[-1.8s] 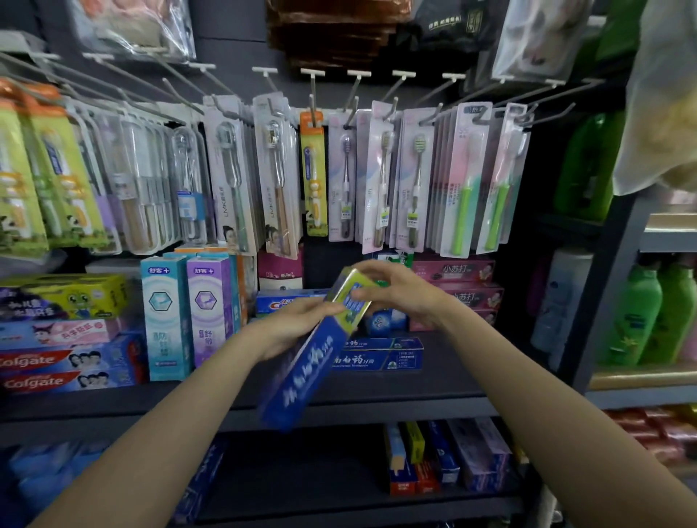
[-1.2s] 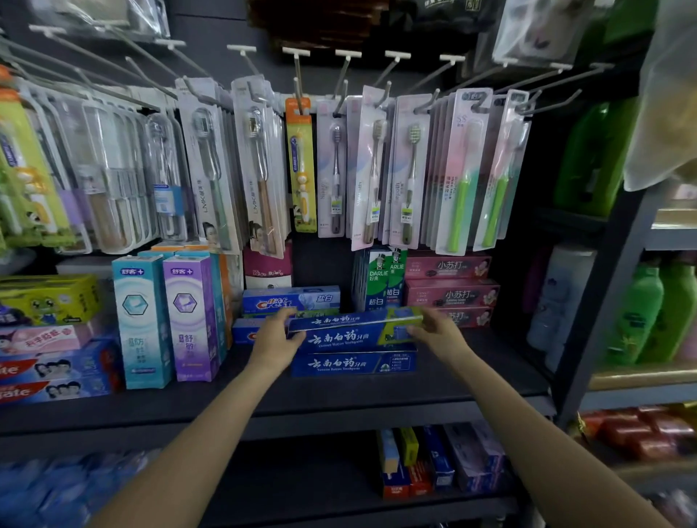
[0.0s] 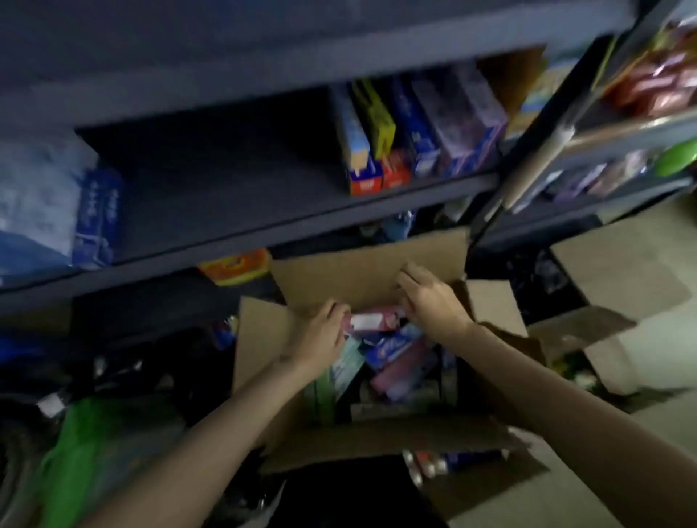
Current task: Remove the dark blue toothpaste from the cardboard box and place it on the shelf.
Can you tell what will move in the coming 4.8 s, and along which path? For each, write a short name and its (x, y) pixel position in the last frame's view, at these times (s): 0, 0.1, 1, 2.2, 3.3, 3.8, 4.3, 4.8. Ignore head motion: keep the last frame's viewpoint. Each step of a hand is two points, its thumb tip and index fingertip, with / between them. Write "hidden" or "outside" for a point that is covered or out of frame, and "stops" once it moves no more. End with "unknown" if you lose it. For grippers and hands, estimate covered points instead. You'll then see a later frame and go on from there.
blue Crest toothpaste box: (392, 346) (392, 346) (351, 358) outside outside outside outside outside
left hand: (342, 323)/(348, 299) (330, 347)/(332, 326) (327, 336)/(325, 311) outside outside outside outside outside
right hand: (406, 296)/(398, 291) (406, 330)/(396, 322) (328, 341)/(319, 334) outside outside outside outside outside

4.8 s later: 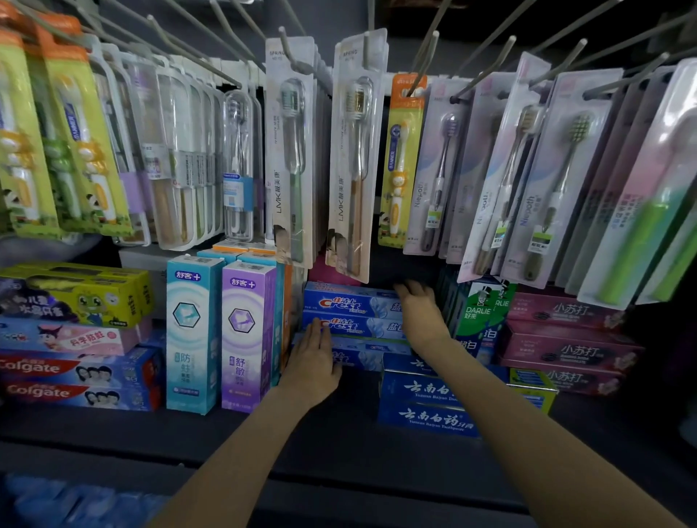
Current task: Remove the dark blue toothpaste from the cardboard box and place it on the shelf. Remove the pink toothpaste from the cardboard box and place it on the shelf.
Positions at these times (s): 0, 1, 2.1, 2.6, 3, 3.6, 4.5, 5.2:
pink toothpaste box: outside outside outside outside outside outside (614, 326) (613, 328)
left hand: (340, 357)/(325, 316) outside outside outside outside (611, 428)/(590, 408) (549, 356)/(548, 317) (538, 359)/(536, 324)
right hand: (414, 312)/(396, 276) outside outside outside (550, 471)/(530, 442) outside/(652, 351) (614, 328)/(575, 290) (574, 372)/(586, 319)

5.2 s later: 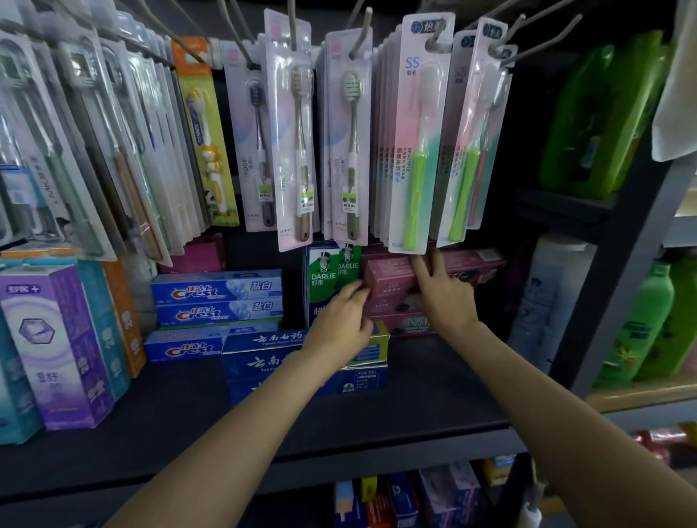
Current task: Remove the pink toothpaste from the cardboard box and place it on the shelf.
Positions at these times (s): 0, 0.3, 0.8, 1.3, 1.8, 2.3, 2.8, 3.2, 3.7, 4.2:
pink toothpaste box: (430, 272) (445, 315) (437, 332) stops
pink toothpaste box: outside outside outside outside outside outside outside (332, 393) (386, 341) (429, 331)
left hand: (369, 311)/(371, 280) (371, 317)/(377, 302) (371, 323)/(379, 307) outside outside outside outside (247, 412)/(259, 368) (351, 394)/(349, 348) (400, 335)/(387, 304)
right hand: (414, 316)/(421, 268) (429, 331)/(425, 283) (431, 349)/(417, 307) outside outside outside outside (374, 470)/(388, 361) (413, 310)/(412, 324) (440, 388)/(437, 327)

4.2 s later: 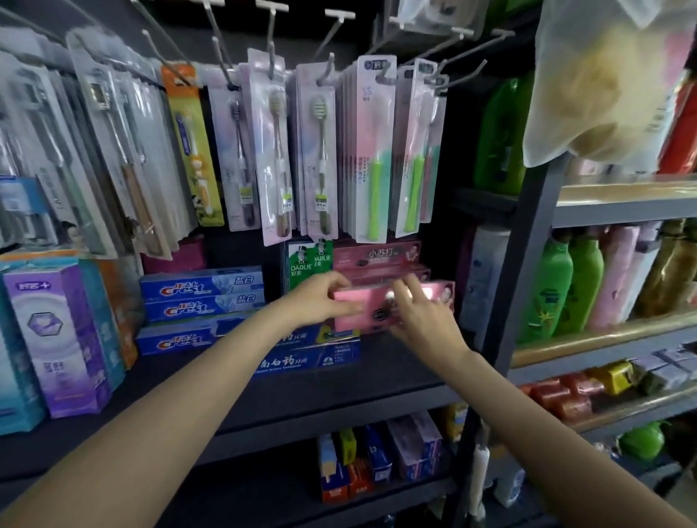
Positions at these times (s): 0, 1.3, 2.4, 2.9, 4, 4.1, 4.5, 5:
pink toothpaste box: (392, 305) (384, 259) hidden hidden (383, 260) stops
pink toothpaste box: hidden hidden outside outside (396, 287) (389, 288) stops
left hand: (368, 306)/(357, 284) (321, 305)/(324, 283) outside outside (320, 314)/(323, 291) (321, 311)/(323, 289) (323, 320)/(326, 301) (348, 522)/(360, 510)
right hand: (403, 349)/(398, 300) (384, 285)/(376, 254) outside outside (425, 303)/(413, 268) (422, 305)/(403, 271) (383, 300)/(399, 275) (384, 469)/(380, 473)

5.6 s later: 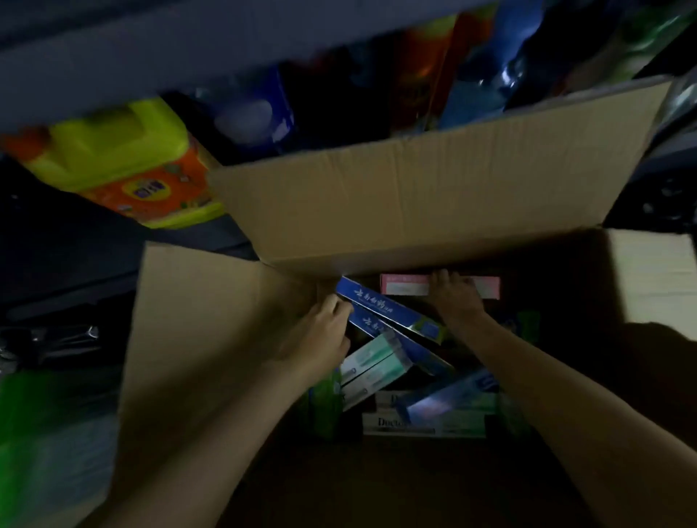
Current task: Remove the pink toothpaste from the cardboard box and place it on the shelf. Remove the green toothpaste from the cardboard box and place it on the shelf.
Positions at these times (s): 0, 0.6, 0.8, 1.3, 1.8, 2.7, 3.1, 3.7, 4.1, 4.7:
pink toothpaste box: (440, 286) (604, 108) hidden hidden hidden hidden hidden hidden hidden hidden
green and blue Crest toothpaste box: (326, 403) (326, 403) (326, 403) (326, 403) (326, 403) (326, 403) (326, 403) (326, 403) (326, 403) (281, 378)
left hand: (342, 324)/(353, 300) (417, 282)/(378, 57) unknown
right hand: (440, 290)/(436, 269) outside unknown

